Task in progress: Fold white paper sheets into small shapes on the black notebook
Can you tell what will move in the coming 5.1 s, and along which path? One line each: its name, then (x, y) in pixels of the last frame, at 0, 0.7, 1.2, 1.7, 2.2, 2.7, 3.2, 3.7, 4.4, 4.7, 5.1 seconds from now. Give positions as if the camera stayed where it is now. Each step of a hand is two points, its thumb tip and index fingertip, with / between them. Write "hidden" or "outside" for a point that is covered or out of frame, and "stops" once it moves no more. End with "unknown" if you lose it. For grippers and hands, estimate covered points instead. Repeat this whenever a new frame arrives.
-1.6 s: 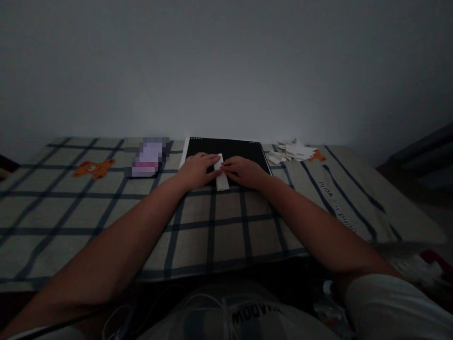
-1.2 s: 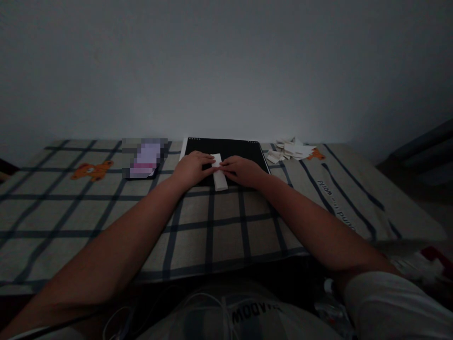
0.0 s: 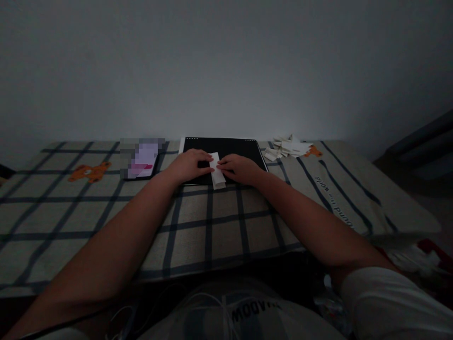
left hand: (213, 170)/(214, 161) (215, 174)/(213, 160) (213, 166)/(212, 157) (216, 169)/(218, 167) (217, 173)/(217, 168) (217, 176)/(216, 167) (217, 181)/(217, 166) (216, 173)/(216, 166) (219, 179)/(217, 167) (220, 176)/(217, 166) (214, 164)/(208, 157)

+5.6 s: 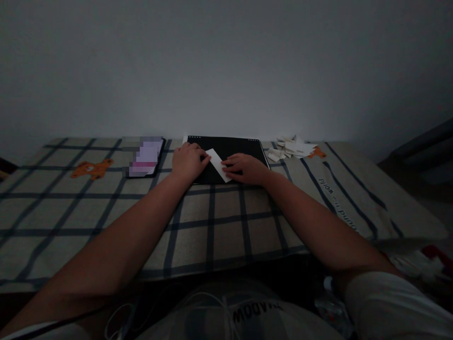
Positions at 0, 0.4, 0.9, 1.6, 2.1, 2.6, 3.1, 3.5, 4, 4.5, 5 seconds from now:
folded white paper sheet: (218, 165) (215, 168) (215, 169) (214, 172) (213, 172) (220, 166) (225, 159) (224, 157) (218, 143) (224, 156) (225, 149)
left hand: (211, 155)/(207, 158) (209, 155)/(207, 155) (205, 152)/(204, 154) (210, 168)/(206, 156) (214, 185)/(207, 154) (213, 165)/(211, 158) (214, 169)/(218, 165) (211, 159)/(219, 153) (210, 154)/(214, 150) (226, 161)/(224, 152) (213, 156)/(219, 148)
right hand: (226, 174)/(219, 173) (224, 179)/(218, 178) (223, 180)/(217, 178) (222, 181)/(215, 180) (220, 185)/(215, 181) (222, 182)/(219, 168) (224, 174)/(222, 170) (233, 157)/(229, 159) (233, 149)/(232, 150) (223, 158)/(220, 152) (233, 152)/(229, 150)

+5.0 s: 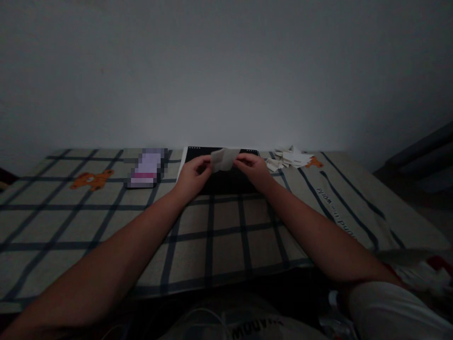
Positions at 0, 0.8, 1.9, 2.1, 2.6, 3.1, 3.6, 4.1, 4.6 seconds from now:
folded white paper sheet: (224, 160) (223, 178) (223, 177) (223, 177) (223, 178) (225, 178) (225, 178) (225, 178) (224, 171)
left hand: (213, 166)/(219, 159) (220, 184)/(224, 179) (219, 186)/(226, 179) (220, 187)/(226, 179) (220, 188)/(219, 172) (217, 184)/(224, 177) (222, 194)/(225, 176) (221, 194)/(223, 176) (215, 179)/(216, 181)
right hand: (232, 162)/(229, 160) (229, 181)/(224, 180) (230, 181)/(228, 176) (228, 183)/(226, 179) (226, 187)/(221, 178) (227, 187)/(221, 179) (226, 188)/(223, 180) (224, 198)/(220, 177) (231, 181)/(231, 182)

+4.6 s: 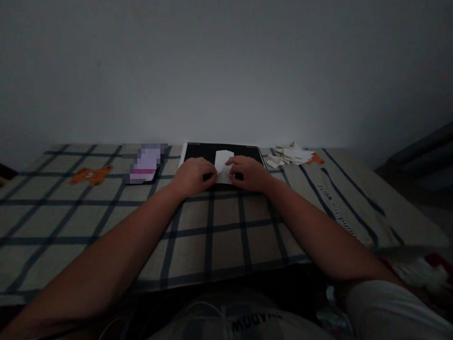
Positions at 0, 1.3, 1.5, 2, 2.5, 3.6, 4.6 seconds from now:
folded white paper sheet: (224, 167) (221, 161) (220, 164) (220, 165) (221, 162) (225, 155) (226, 154)
left hand: (215, 176)/(216, 177) (215, 176)/(219, 165) (218, 181)/(219, 169) (215, 183)/(217, 164) (214, 181)/(217, 165) (207, 160)/(205, 164) (202, 156)/(207, 155)
right hand: (231, 177)/(231, 179) (228, 178)/(227, 166) (227, 182)/(226, 170) (230, 183)/(226, 168) (230, 174)/(228, 173) (238, 156)/(241, 159) (243, 156)/(241, 152)

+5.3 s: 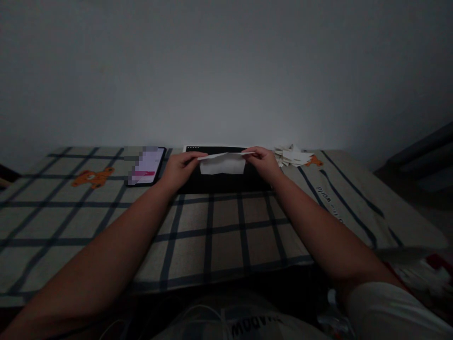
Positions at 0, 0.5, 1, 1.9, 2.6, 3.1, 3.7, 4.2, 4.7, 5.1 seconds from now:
folded white paper sheet: (224, 162) (225, 169) (223, 172) (228, 185) (231, 179) (230, 177) stops
left hand: (200, 159)/(206, 158) (201, 162)/(209, 160) (209, 167)/(209, 156) (217, 173)/(219, 153) (223, 186)/(225, 173) (222, 181)/(221, 168) (221, 181)/(222, 169) (220, 182)/(223, 170) (220, 182)/(222, 175) (219, 182)/(222, 175)
right hand: (242, 157)/(242, 155) (245, 158)/(241, 159) (237, 168)/(239, 160) (228, 172)/(222, 171) (232, 172)/(229, 168) (228, 173)/(225, 164) (228, 174)/(222, 167) stops

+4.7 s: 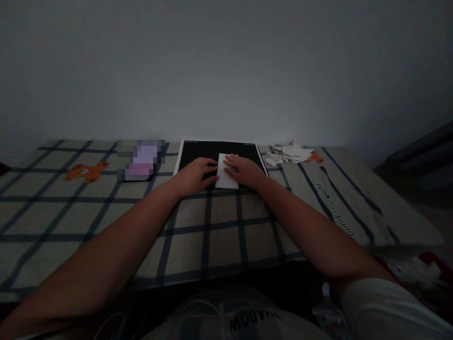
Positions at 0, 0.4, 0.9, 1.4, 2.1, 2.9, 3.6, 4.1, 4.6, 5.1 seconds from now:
right hand: (226, 170)/(221, 163) (225, 170)/(220, 163) (225, 170)/(221, 162) (224, 170)/(220, 162) (225, 169)/(221, 162) (225, 170)/(221, 162) (225, 169)/(221, 161) (230, 166)/(225, 162) (235, 167)/(229, 167) (235, 162)/(229, 161)

